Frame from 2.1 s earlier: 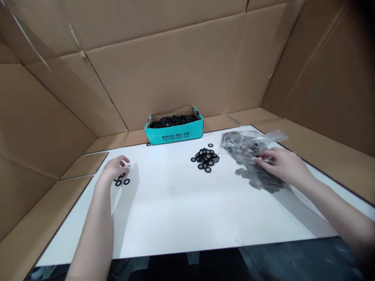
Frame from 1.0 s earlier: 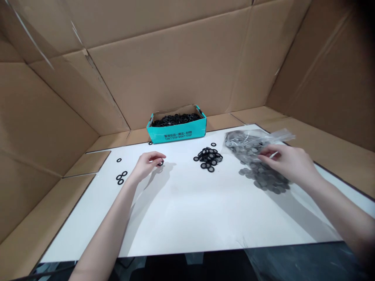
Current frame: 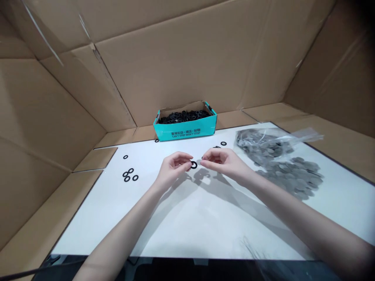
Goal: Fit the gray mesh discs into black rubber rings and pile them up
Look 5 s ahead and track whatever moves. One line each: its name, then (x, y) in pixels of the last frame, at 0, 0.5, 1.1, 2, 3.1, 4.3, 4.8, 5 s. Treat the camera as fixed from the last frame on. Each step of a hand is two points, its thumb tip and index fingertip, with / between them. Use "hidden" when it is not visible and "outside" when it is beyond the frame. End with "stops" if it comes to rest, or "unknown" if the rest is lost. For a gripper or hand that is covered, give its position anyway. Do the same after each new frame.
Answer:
black rubber ring: (193, 165) (200, 169) (198, 178) (198, 176) (197, 175) (197, 172) (198, 174) (197, 176)
gray mesh disc: (199, 162) (201, 168) (199, 175) (199, 173) (198, 174) (198, 171) (198, 173) (198, 174)
left hand: (194, 163)/(191, 159) (202, 173)/(199, 166) (200, 173)/(202, 168) (196, 174)/(200, 170) (192, 176)/(198, 174) (197, 173)/(199, 168) (198, 177)/(200, 173) (195, 178)/(202, 173)
right hand: (198, 163)/(203, 166) (202, 167)/(203, 170) (200, 176)/(203, 182) (201, 174)/(203, 179) (201, 176)/(205, 181) (202, 173)/(201, 177) (201, 174)/(205, 180) (199, 175)/(205, 182)

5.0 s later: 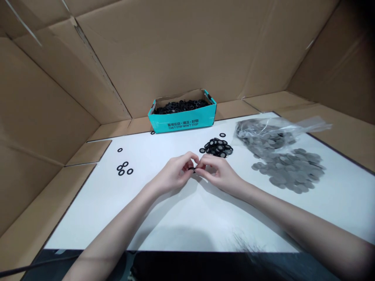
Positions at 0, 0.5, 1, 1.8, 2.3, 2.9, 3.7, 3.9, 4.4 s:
left hand: (191, 171)/(198, 167) (196, 169)/(198, 165) (194, 173)/(196, 170) (198, 171)/(198, 165) (199, 170)/(194, 164) (196, 172)/(194, 168) (198, 168)/(195, 164) (198, 170)/(195, 166) (197, 173)/(197, 168)

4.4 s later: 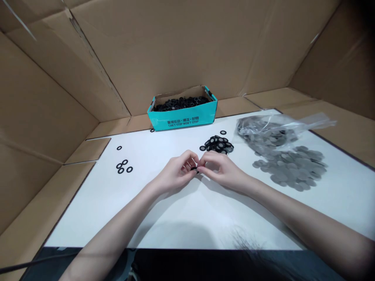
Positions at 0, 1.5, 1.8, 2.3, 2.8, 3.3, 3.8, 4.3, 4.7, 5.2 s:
black rubber ring: (195, 169) (197, 164) (198, 164) (197, 165) (198, 161) (199, 161) (199, 162) (199, 161) (199, 162) (200, 166)
left hand: (197, 171)/(197, 166) (202, 171)/(198, 157) (202, 168)/(201, 157) (202, 169)/(200, 159) (195, 160)/(194, 153) (197, 161)/(194, 155) (196, 163)/(197, 158) (195, 161)/(194, 154) (197, 163)/(198, 156) (204, 173)/(202, 158)
right hand: (198, 167)/(201, 173) (197, 165)/(199, 168) (197, 163)/(202, 168) (195, 163)/(193, 166) (195, 163)/(197, 166) (196, 164)/(198, 166) (195, 165)/(196, 165) (195, 164)/(196, 166) (194, 165)/(198, 166) (200, 161)/(200, 169)

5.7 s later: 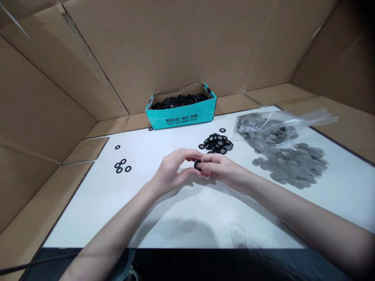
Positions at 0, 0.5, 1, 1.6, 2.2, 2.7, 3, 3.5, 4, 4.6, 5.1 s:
left hand: (203, 173)/(202, 159) (201, 168)/(200, 157) (194, 164)/(192, 157) (192, 163)/(191, 159) (192, 164)/(192, 166) (203, 173)/(202, 161) (199, 170)/(201, 158) (200, 168)/(196, 153) (200, 169)/(196, 155) (198, 168)/(204, 160) (201, 172)/(205, 156)

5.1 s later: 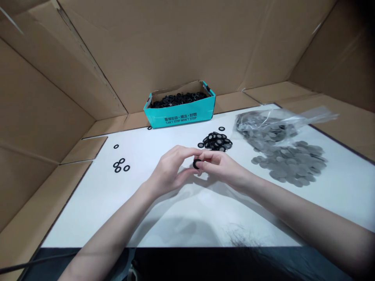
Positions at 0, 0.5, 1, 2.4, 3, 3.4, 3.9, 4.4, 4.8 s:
left hand: (200, 171)/(204, 155) (201, 172)/(206, 155) (196, 166)/(197, 152) (193, 164)/(193, 153) (197, 169)/(191, 151) (196, 164)/(190, 152) (193, 165)/(193, 156) stops
right hand: (193, 164)/(201, 170) (191, 170)/(195, 174) (195, 162)/(198, 165) (198, 162)/(201, 168) (202, 161)/(202, 164) (202, 163)/(200, 165) stops

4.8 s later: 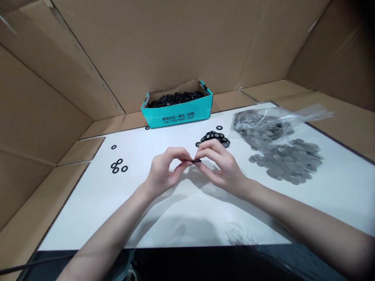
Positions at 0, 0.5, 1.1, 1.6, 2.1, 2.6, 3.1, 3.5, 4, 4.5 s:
left hand: (189, 163)/(189, 158) (188, 162)/(185, 158) (191, 162)/(186, 155) (194, 167)/(198, 159) (188, 164)/(198, 159) (193, 165)/(189, 153) (196, 172)/(190, 156) (193, 169)/(191, 156) stops
right hand: (197, 161)/(196, 163) (198, 161)/(197, 162) (197, 161)/(196, 163) (191, 163)/(193, 167) (190, 165)/(194, 169) (199, 161)/(197, 164) (203, 162)/(197, 168) (202, 163)/(196, 168) (202, 163)/(194, 168) (200, 165)/(194, 167)

